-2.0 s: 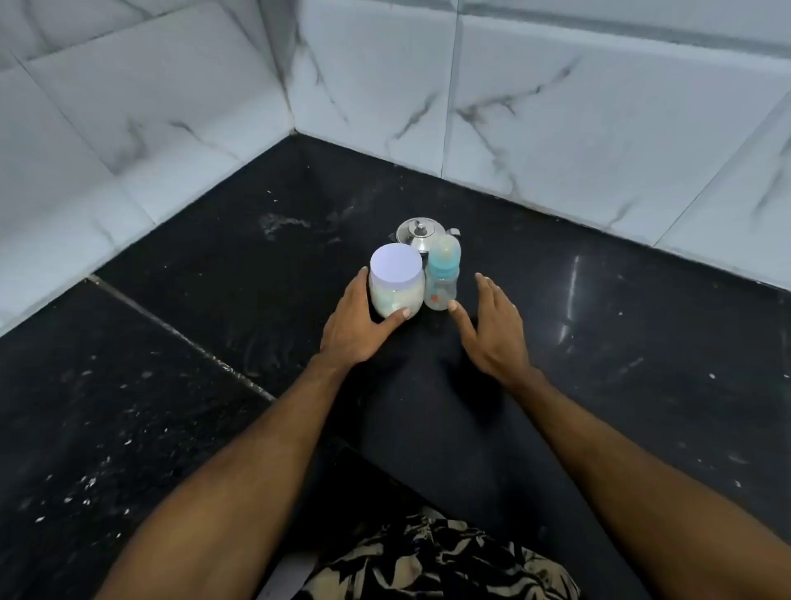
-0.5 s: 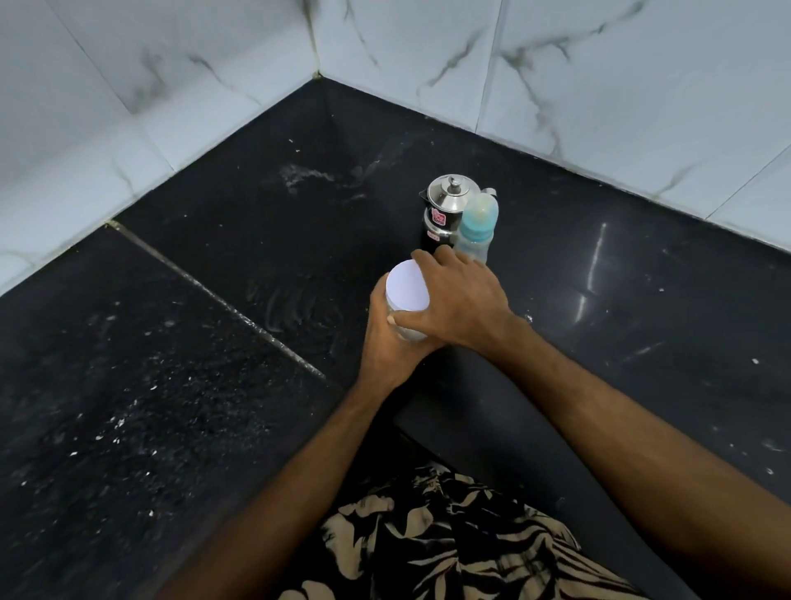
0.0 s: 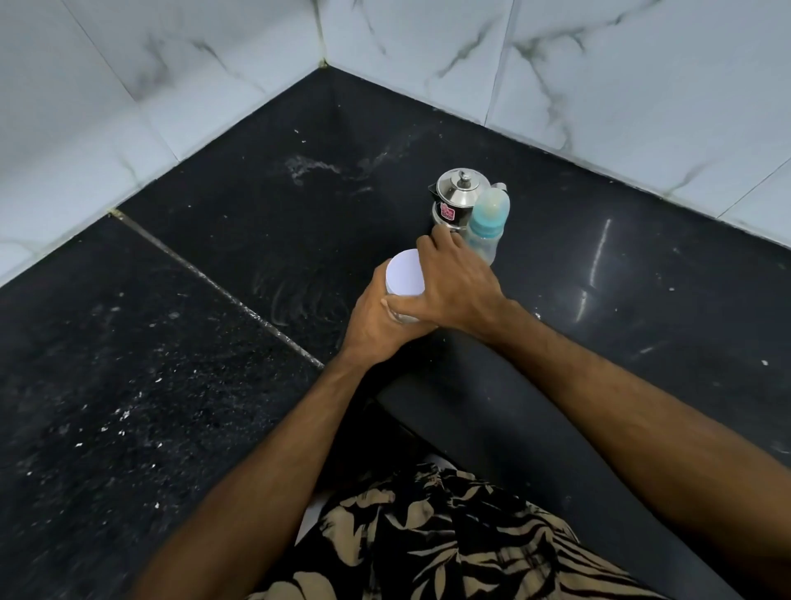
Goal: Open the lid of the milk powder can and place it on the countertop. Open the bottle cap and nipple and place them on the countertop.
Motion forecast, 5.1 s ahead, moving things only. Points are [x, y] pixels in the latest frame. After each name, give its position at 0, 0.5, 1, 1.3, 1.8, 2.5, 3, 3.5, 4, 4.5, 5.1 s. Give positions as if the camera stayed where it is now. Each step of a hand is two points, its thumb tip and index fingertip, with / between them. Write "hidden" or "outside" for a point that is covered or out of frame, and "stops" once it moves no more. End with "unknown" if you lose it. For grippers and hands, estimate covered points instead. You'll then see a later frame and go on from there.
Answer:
clear milk powder jar: [405, 318] [398, 309] [407, 316] [399, 313] [409, 315] [404, 312] [414, 298] stops
lavender jar lid: [405, 273] [412, 281] [410, 277] [413, 280] [410, 277] [413, 283] [470, 274] [455, 364] [465, 371] stops
clear baby bottle: [482, 246] [482, 246] [482, 246] [482, 246] [482, 246] [482, 246] [482, 246] [482, 246] [482, 246] [491, 254] [526, 300]
clear dome bottle cap: [492, 204] [492, 204] [492, 204] [492, 204] [492, 204] [492, 204] [492, 204] [492, 204] [492, 204] [499, 209] [535, 256]
left hand: [446, 321]/[406, 257] [440, 331]/[414, 259] [440, 331]/[409, 256] [440, 331]/[409, 257] [441, 329]/[414, 258] [438, 334]/[407, 260] [432, 336]/[410, 265] [428, 340]/[408, 266] [465, 249]/[442, 201] [512, 237]/[494, 202] [546, 287]/[534, 243]
right hand: [385, 299]/[421, 258] [404, 313]/[398, 238] [397, 307]/[399, 224] [403, 315]/[397, 229] [396, 301]/[401, 236] [423, 313]/[382, 251] [455, 302]/[468, 237] [450, 396]/[468, 347] [490, 349]/[494, 304] [536, 253]/[551, 221] [518, 266]/[534, 237]

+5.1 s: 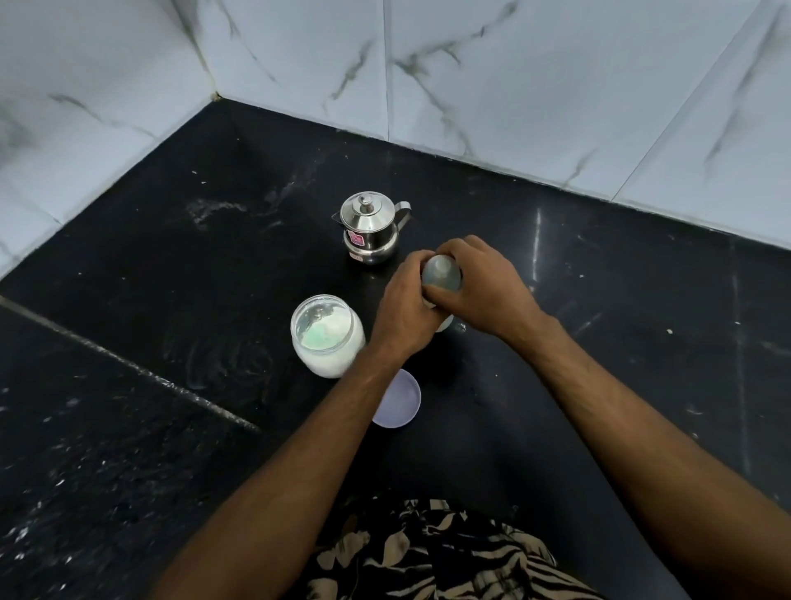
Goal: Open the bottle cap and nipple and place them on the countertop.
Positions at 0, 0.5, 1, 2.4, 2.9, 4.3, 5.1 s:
clear baby bottle: [441, 318] [431, 312] [436, 310] [430, 311] [430, 312] [429, 311] [437, 298]
clear dome bottle cap: [441, 273] [441, 276] [498, 286] hidden hidden hidden [501, 302]
nipple with teal ring: hidden hidden [440, 285] [440, 282] [440, 283] [441, 282] [484, 272]
left hand: [458, 302]/[439, 259] [457, 313]/[438, 276] [456, 316]/[438, 272] [451, 316]/[435, 277] [451, 316]/[433, 276] [453, 317]/[434, 275] [454, 317]/[440, 280]
right hand: [425, 287]/[437, 254] [425, 299]/[431, 257] [481, 299]/[498, 262] [427, 301]/[432, 259] [431, 304]/[432, 253] [427, 300]/[437, 226] [472, 287]/[478, 239]

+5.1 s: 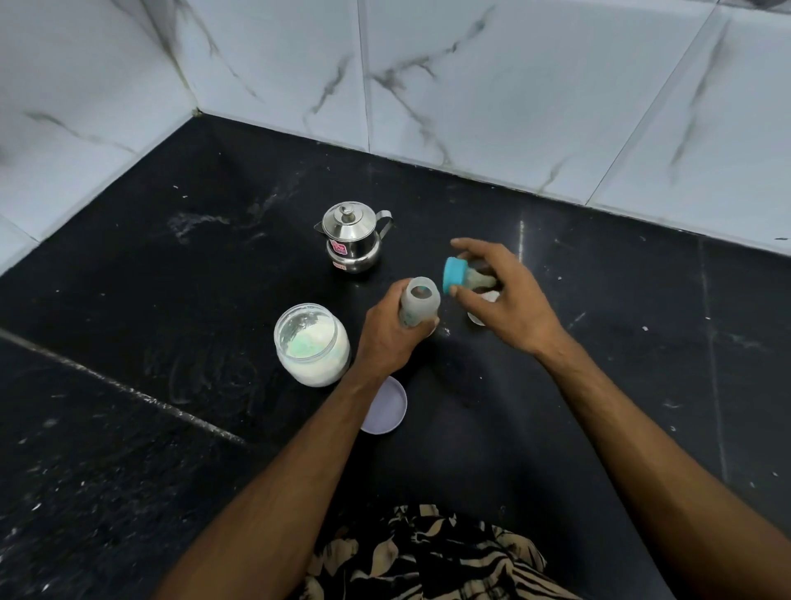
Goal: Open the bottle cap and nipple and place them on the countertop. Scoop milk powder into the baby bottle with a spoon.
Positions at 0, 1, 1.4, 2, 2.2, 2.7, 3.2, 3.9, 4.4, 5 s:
clear milk powder jar: [313, 346] [313, 346] [313, 346] [313, 346] [310, 344] [316, 358] [307, 360] [303, 360] [307, 357] [310, 353]
nipple with teal ring: [462, 276] [485, 339] [475, 341] stops
left hand: [437, 321]/[422, 286] [438, 337]/[391, 282] [379, 390]/[367, 357] [328, 375]/[270, 318] [341, 372]/[300, 308] [345, 373]/[302, 319] [345, 382]/[297, 320] stops
right hand: [452, 291]/[456, 244] [481, 368]/[492, 313] [440, 351]/[448, 320] [342, 322]/[344, 306] [322, 323]/[317, 317] [332, 362]/[326, 353] [316, 352]/[316, 339] [293, 330]/[300, 324] [306, 327]/[309, 328] [314, 325]/[321, 322]

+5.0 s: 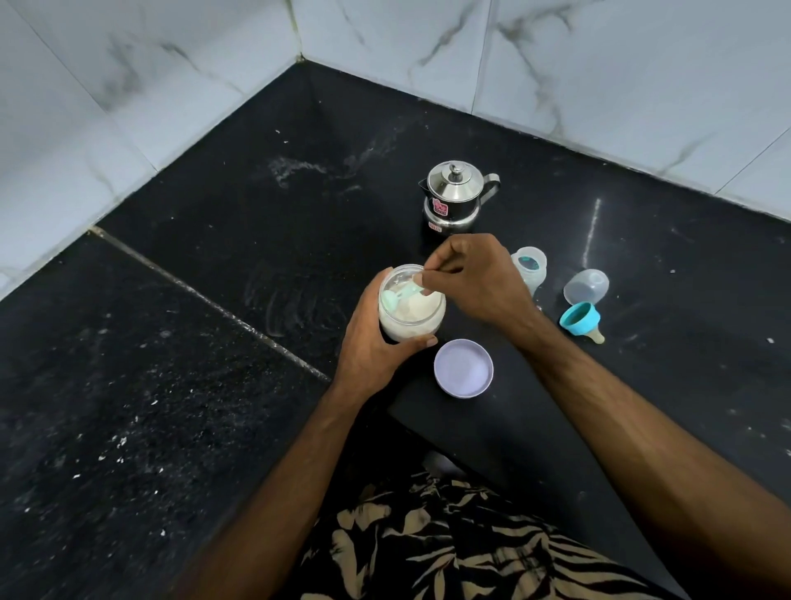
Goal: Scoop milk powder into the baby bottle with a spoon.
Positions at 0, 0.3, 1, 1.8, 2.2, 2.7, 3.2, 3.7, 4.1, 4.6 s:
pale green measuring scoop: [395, 297] [398, 293] [417, 275] [512, 247] [541, 245] [548, 255] [534, 264] stops
left hand: [437, 337]/[396, 270] [438, 336]/[397, 270] [440, 333]/[405, 266] [512, 303]/[471, 235] [538, 300]/[485, 242] [540, 291]/[515, 252] [539, 297]/[514, 259] stops
right hand: [422, 279]/[431, 277] [429, 272]/[439, 268] [450, 253]/[462, 253] [555, 235]/[565, 235] [586, 234]/[592, 237] [585, 242]/[594, 241] [557, 266]/[543, 255] [543, 270]/[538, 261] [541, 275]/[537, 266] [549, 266]/[545, 257]

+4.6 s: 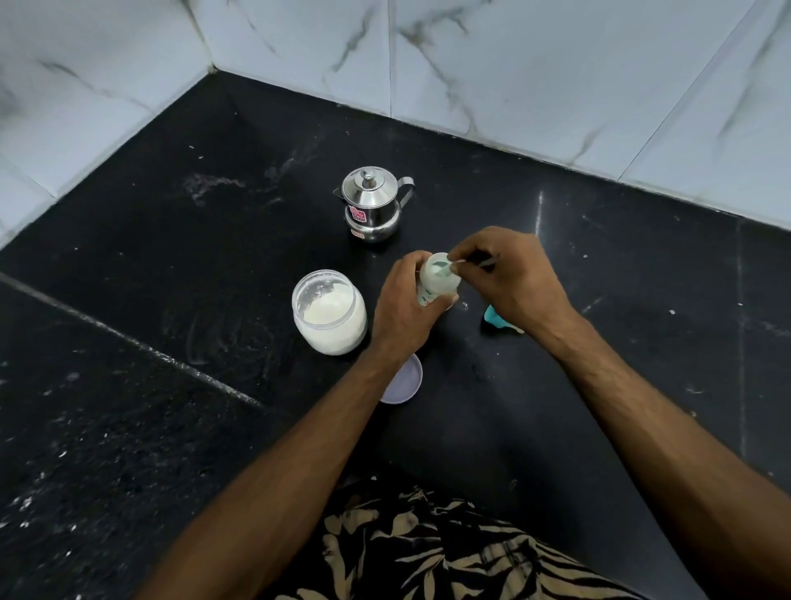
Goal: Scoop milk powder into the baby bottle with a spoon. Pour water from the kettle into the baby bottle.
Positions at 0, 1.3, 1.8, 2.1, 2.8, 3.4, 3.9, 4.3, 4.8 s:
pale green measuring scoop: [442, 266] [327, 287] [317, 308] stops
small steel kettle: [372, 204] [372, 204] [372, 204] [372, 204] [372, 204] [375, 200] [396, 187] [455, 187] [505, 227]
left hand: [457, 296]/[432, 260] [429, 349]/[403, 312] [411, 356]/[395, 328] [433, 344]/[407, 307] [446, 300]/[412, 255] [457, 297]/[420, 255] [459, 294]/[426, 257] [463, 292]/[432, 256] [456, 290]/[436, 255]
right hand: [457, 266]/[452, 257] [357, 255]/[356, 248] [323, 287]/[316, 285] [353, 251]/[347, 246] [418, 180]/[422, 177] [398, 185]/[409, 199] [413, 167]/[436, 182] [476, 160]/[502, 179] [518, 200]/[556, 217]

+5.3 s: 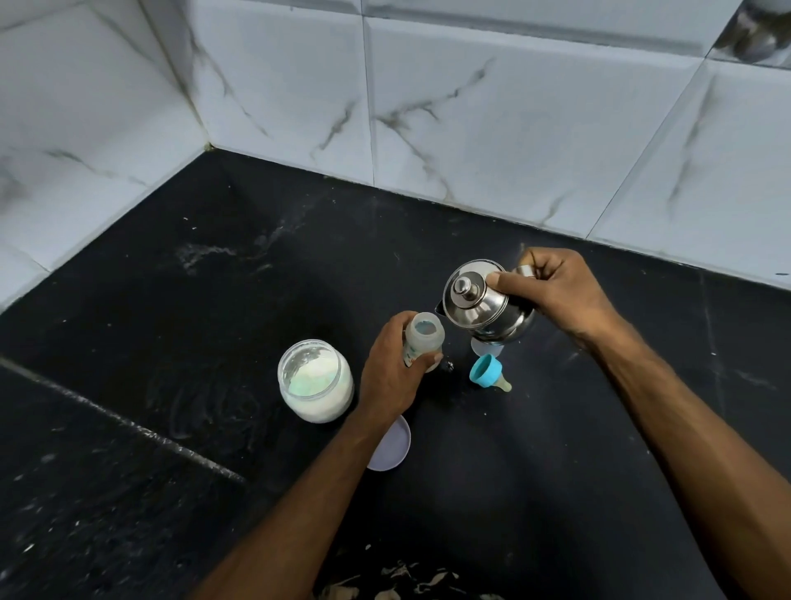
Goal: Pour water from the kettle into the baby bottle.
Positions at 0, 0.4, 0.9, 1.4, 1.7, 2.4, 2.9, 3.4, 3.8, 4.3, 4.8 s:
small steel kettle: [487, 301] [484, 299] [477, 298] [476, 297] [476, 296] [480, 292] [480, 289] [480, 287] [480, 283] stops
right hand: [488, 276]/[526, 287] [477, 275]/[513, 285] [467, 273]/[506, 281] [464, 274]/[503, 282] [465, 272]/[505, 282] [467, 272]/[506, 277] [468, 269]/[511, 272] stops

